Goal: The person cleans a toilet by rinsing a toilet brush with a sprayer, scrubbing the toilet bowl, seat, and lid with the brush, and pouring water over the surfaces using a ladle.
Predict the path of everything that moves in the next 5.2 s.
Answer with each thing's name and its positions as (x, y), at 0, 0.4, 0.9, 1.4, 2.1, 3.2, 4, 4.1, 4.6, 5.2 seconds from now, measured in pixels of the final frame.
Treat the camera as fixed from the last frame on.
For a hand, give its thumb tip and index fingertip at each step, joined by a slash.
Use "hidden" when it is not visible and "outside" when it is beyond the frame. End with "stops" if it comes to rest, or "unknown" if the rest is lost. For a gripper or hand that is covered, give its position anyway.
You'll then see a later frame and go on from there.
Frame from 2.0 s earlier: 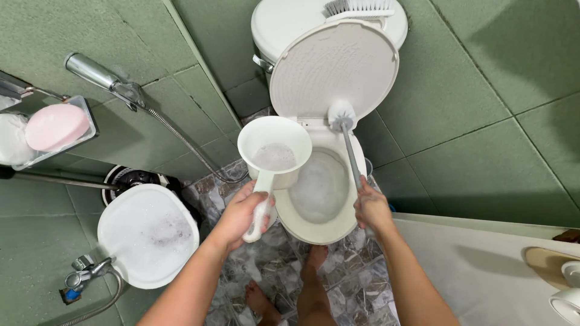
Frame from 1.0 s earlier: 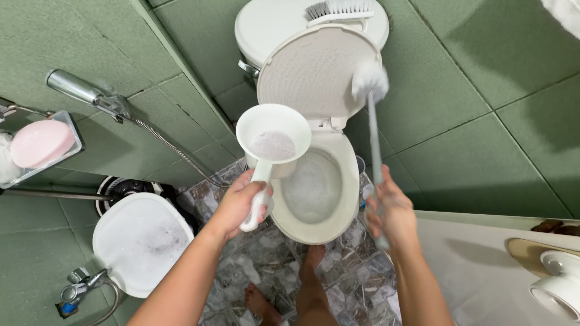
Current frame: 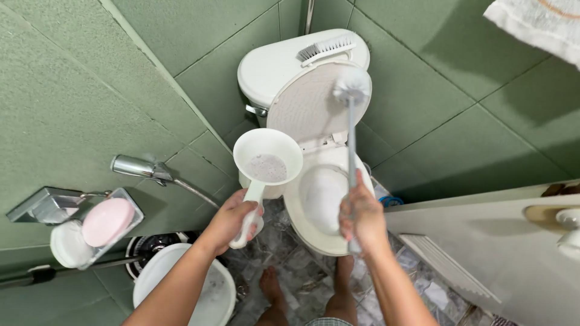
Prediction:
white plastic ladle: (266, 167) (245, 167) (246, 168) (251, 170) (235, 181) (223, 187) (222, 181) (227, 180) (240, 177) (232, 175)
grey-handled toilet brush: (352, 136) (307, 135) (336, 144) (333, 168) (331, 174) (292, 162) (293, 162) (319, 143) (353, 141) (280, 172)
left hand: (254, 203)/(259, 194) (230, 203)/(239, 192) (231, 203)/(238, 193) (236, 205)/(243, 197) (224, 218)/(230, 208) (211, 222)/(219, 210) (212, 217)/(220, 207) (216, 217)/(223, 205) (227, 214)/(234, 202) (219, 212)/(226, 200)
right hand: (353, 198)/(355, 175) (318, 193)/(324, 174) (334, 161)/(332, 154) (342, 192)/(341, 185) (336, 219)/(338, 199) (313, 214)/(311, 193) (323, 202)/(322, 186) (349, 194)/(348, 177) (356, 190)/(357, 175) (301, 214)/(297, 205)

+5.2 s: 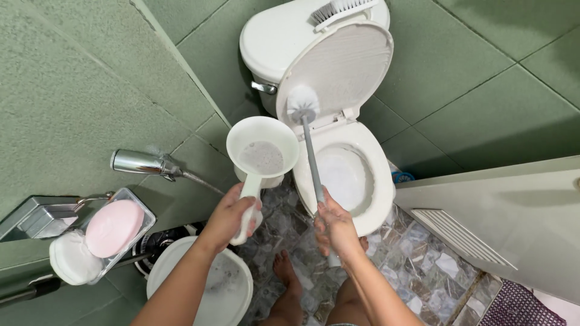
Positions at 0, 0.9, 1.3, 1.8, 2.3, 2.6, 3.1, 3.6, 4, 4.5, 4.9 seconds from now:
white plastic ladle: (261, 158) (252, 153) (254, 148) (267, 149) (269, 160) (259, 163) (276, 188) (299, 208) (299, 195) (267, 133) (260, 135)
grey-handled toilet brush: (310, 152) (349, 138) (362, 124) (364, 115) (334, 155) (326, 167) (343, 185) (366, 227) (382, 139) outside outside
left hand: (252, 199)/(255, 185) (239, 199)/(244, 183) (242, 194)/(248, 180) (254, 193)/(259, 177) (255, 203)/(259, 190) (248, 208)/(252, 192) (267, 229)/(269, 216) (297, 251)/(295, 233) (297, 236)/(296, 220) (258, 184)/(260, 163) (247, 183)/(251, 165)
right hand: (336, 196)/(331, 186) (341, 162)/(337, 170) (356, 151)/(351, 156) (355, 156)/(352, 150) (336, 184)/(327, 179) (333, 209)/(335, 196) (358, 228)/(361, 212) (396, 273)/(392, 254) (415, 214)/(422, 208) (348, 44)/(360, 14) (347, 48)/(348, 42)

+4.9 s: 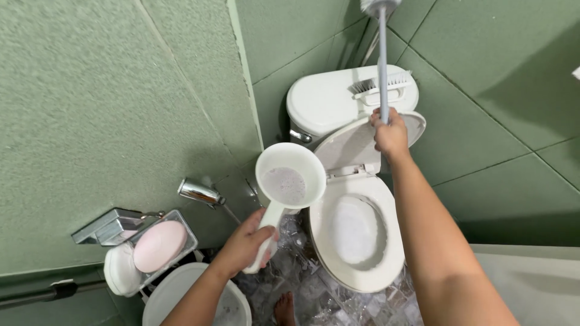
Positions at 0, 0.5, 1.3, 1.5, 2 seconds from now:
white plastic ladle: (288, 185) (297, 243) (330, 218) (332, 212) (318, 241)
grey-handled toilet brush: (382, 50) (405, 199) (364, 240) (378, 225) (347, 218)
white toilet lid: (364, 142) (375, 221) (388, 248) stops
left hand: (272, 230)/(275, 211) (291, 292)/(293, 276) (341, 268)/(336, 259) (348, 253)/(338, 241) (329, 281)/(322, 271)
right hand: (373, 120)/(374, 115) (401, 267)/(400, 261) (398, 287)/(392, 267) (397, 277)/(391, 259) (378, 262)/(375, 242)

